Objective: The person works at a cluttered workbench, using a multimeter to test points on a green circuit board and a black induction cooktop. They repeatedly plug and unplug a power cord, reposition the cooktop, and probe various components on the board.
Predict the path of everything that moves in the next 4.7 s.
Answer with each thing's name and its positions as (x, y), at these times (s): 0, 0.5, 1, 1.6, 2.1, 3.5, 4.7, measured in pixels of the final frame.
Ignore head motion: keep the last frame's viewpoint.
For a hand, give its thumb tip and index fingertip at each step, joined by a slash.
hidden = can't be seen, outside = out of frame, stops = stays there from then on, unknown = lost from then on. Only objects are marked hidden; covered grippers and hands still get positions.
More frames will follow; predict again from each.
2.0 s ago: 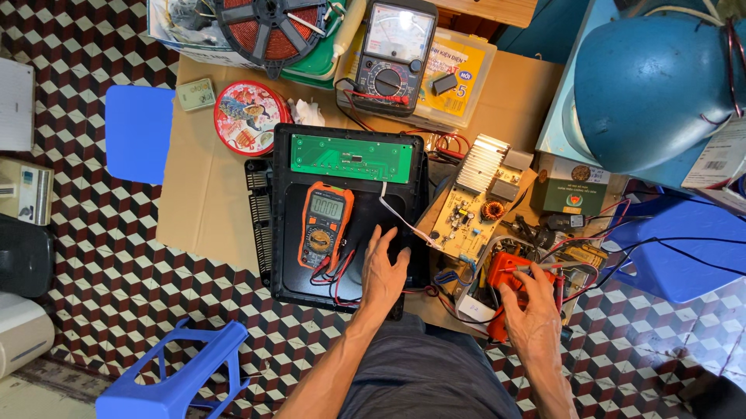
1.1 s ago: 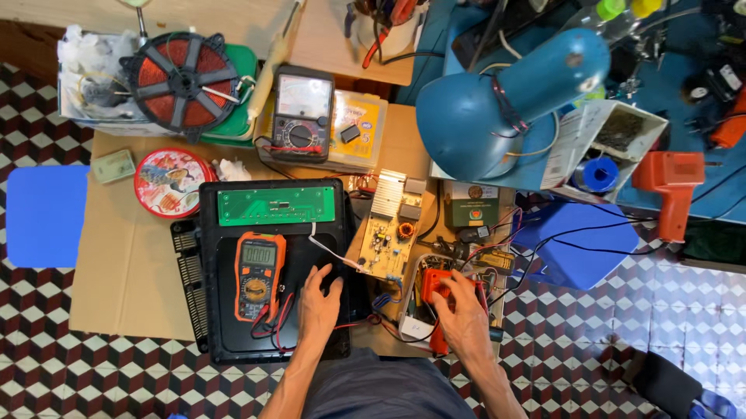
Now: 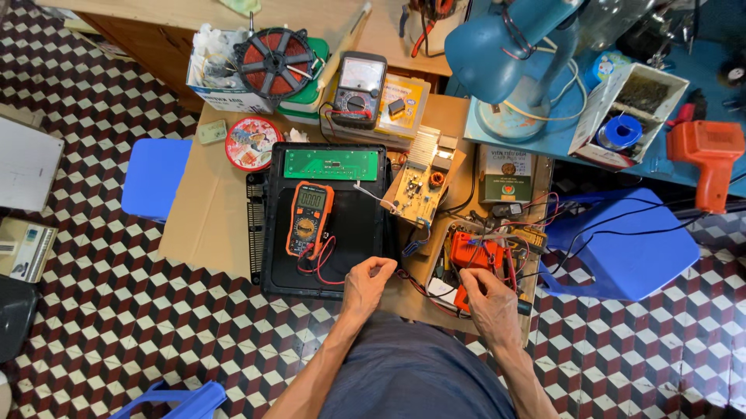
orange digital multimeter: (309, 220) (309, 220) (309, 220) (309, 220) (309, 220) (292, 220) (236, 184)
red and black test leads: (324, 265) (324, 265) (324, 265) (324, 265) (341, 279) (318, 283) (299, 292)
left hand: (392, 263)/(389, 263) (399, 279)/(397, 276) (393, 287)/(390, 286) (359, 236)/(358, 237) (322, 243)/(325, 245) (308, 234)/(272, 205) (198, 164)/(281, 181)
right hand: (464, 276)/(463, 275) (473, 293)/(468, 291) (456, 296)/(452, 292) (382, 274)/(389, 261) (354, 288)/(366, 276) (339, 293)/(352, 284) (357, 315)/(361, 308)

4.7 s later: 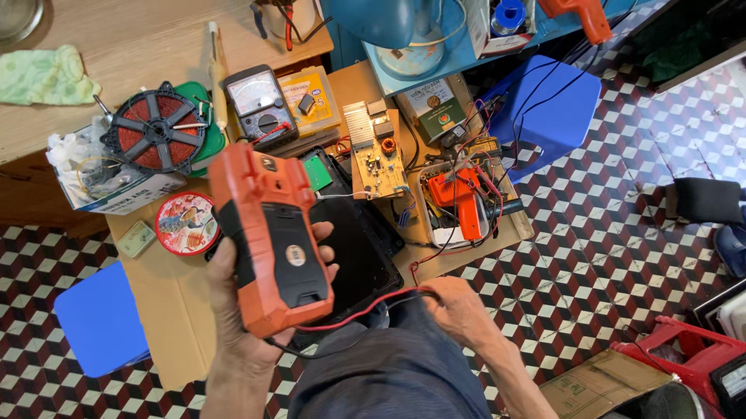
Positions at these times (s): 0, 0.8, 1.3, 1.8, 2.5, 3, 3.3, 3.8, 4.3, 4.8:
orange digital multimeter: (270, 239) (416, 246) outside outside (181, 326) (203, 319) (196, 316) stops
red and black test leads: (373, 306) (471, 287) (421, 300) (295, 410) (158, 356) (222, 356) (181, 343) stops
black induction cooktop top panel with green circuit board: (338, 244) (338, 244) (338, 244) (338, 244) (338, 244) (338, 244) (309, 252) (301, 250) (310, 253) (312, 225)
left hand: (227, 240)/(302, 213) (406, 259)/(435, 231) outside/(90, 418) outside/(221, 409) (191, 320)/(181, 321) (212, 317)/(183, 319) (266, 281)/(262, 277) (248, 278)/(249, 264) (285, 257)/(271, 244) (339, 240)/(310, 223)
right hand: (426, 295)/(423, 287) (477, 286)/(481, 278) (591, 185)/(589, 211) (283, 367)/(287, 365) (323, 317)/(334, 302) (398, 300)/(406, 298) (401, 279)/(407, 275) (398, 272)/(400, 268) (394, 276)/(383, 281) (353, 299)/(371, 257)

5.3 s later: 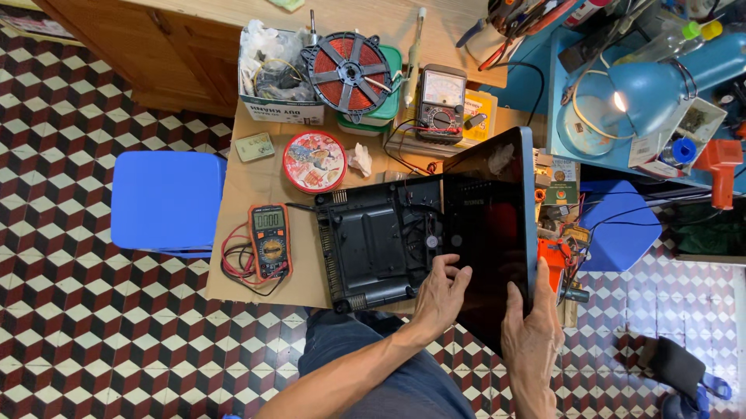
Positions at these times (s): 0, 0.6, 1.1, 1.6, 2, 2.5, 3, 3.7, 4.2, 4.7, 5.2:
black induction cooktop top panel with green circuit board: (490, 239) (479, 236) (481, 228) (475, 232) (472, 236) (478, 235) (475, 224) (501, 246) (537, 259) (554, 249) (565, 247)
left hand: (467, 268)/(452, 257) (439, 226)/(438, 209) (447, 221)/(440, 183) (446, 224)/(444, 190) (445, 221)/(442, 186) (441, 209)/(435, 173) (511, 143)/(513, 130) (544, 151)/(532, 145) (575, 151)/(544, 155) (571, 130)/(560, 132) (581, 130)/(574, 134)
right hand: (512, 287)/(545, 261) (514, 282)/(540, 258) (516, 291)/(539, 265) (512, 290)/(534, 266) (507, 291)/(529, 267) (518, 292)/(541, 271) (516, 316)/(562, 297) (547, 354)/(553, 361) (574, 335)/(572, 346) (583, 322)/(571, 331) (585, 321)/(572, 330)

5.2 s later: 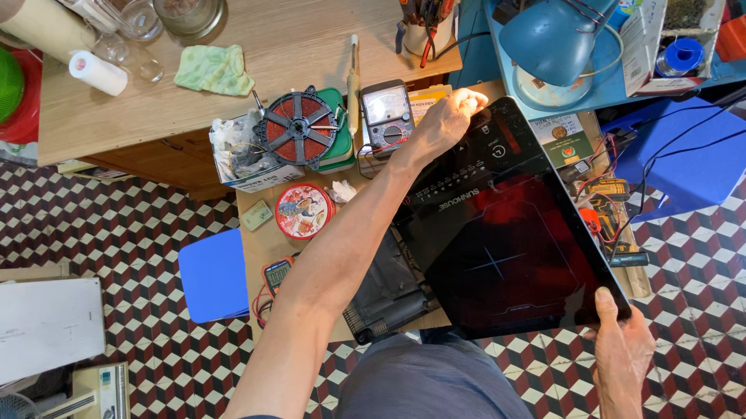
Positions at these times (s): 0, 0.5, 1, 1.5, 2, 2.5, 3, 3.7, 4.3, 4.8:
black induction cooktop top panel with green circuit board: (499, 227) (499, 228) (497, 240) (487, 231) (477, 217) (480, 219) (478, 208) (478, 192) (479, 191) (487, 194)
left hand: (473, 101)/(481, 104) (469, 105)/(479, 105) (458, 115)/(472, 110) (433, 116)/(429, 112) (417, 114)/(413, 107) (486, 94)/(473, 93) (440, 94)/(429, 97) (399, 109)/(393, 111) (398, 126)/(395, 128) (364, 216)/(358, 212)
right hand: (603, 292)/(601, 305) (603, 289)/(604, 302) (592, 290)/(608, 291) (564, 293)/(586, 291) (542, 294)/(559, 292) (558, 277)/(556, 288) (579, 216)/(587, 233) (575, 137)/(583, 147) (568, 141)/(579, 148) (575, 146)/(584, 160)

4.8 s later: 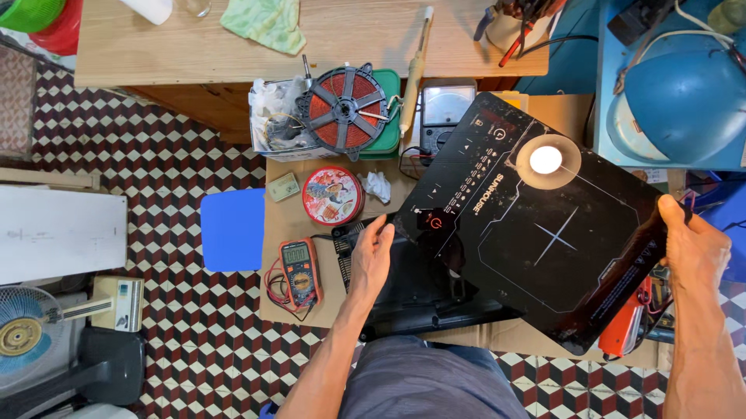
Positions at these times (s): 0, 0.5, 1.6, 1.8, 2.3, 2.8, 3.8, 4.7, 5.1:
black induction cooktop top panel with green circuit board: (534, 221) (530, 223) (535, 227) (535, 227) (534, 226) (536, 230) (538, 251) (475, 317) (470, 307)
left hand: (389, 226)/(384, 215) (425, 228)/(395, 207) (437, 229)/(393, 208) (437, 228)/(392, 208) (437, 229)/(393, 209) (434, 233)/(394, 216) (431, 240)/(400, 218) (420, 186)/(427, 195) (447, 182)/(450, 177)
right hand: (663, 200)/(667, 215) (662, 202)/(668, 217) (662, 203)/(668, 217) (663, 200)/(670, 214) (664, 200)/(672, 211) (672, 201)/(680, 212) (705, 264)/(709, 262) outside/(575, 412) outside

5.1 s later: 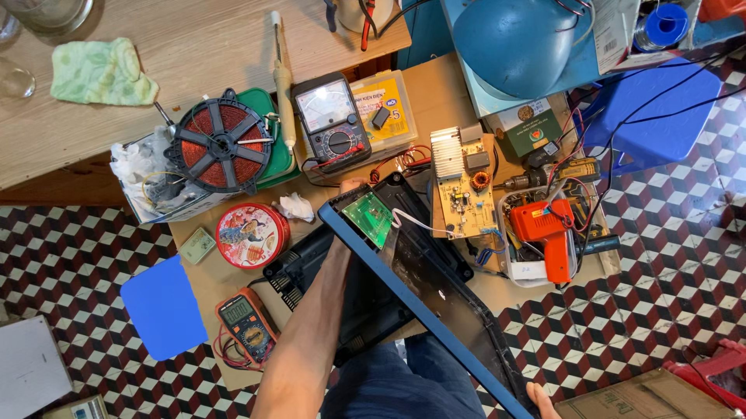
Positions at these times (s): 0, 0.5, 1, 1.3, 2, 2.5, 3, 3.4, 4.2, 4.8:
black induction cooktop top panel with green circuit board: (425, 297) (414, 296) (376, 320) (360, 303) (369, 274) (374, 264) stops
left hand: (365, 183)/(367, 177) (347, 193)/(360, 187) (322, 343)/(325, 321) (286, 333)/(294, 318) (297, 289)/(312, 291) (306, 292)/(310, 286) (367, 310)/(358, 299) (439, 280)/(447, 282) (481, 272)/(483, 295) (484, 267)/(473, 269)
right hand: (514, 391)/(537, 367) (492, 389)/(514, 363) outside/(433, 377) (450, 353)/(469, 325) (455, 312)/(459, 302) (466, 315)/(463, 295) (527, 275)/(517, 264) (559, 252)/(545, 247) (564, 244)/(554, 261) (559, 248)/(547, 247)

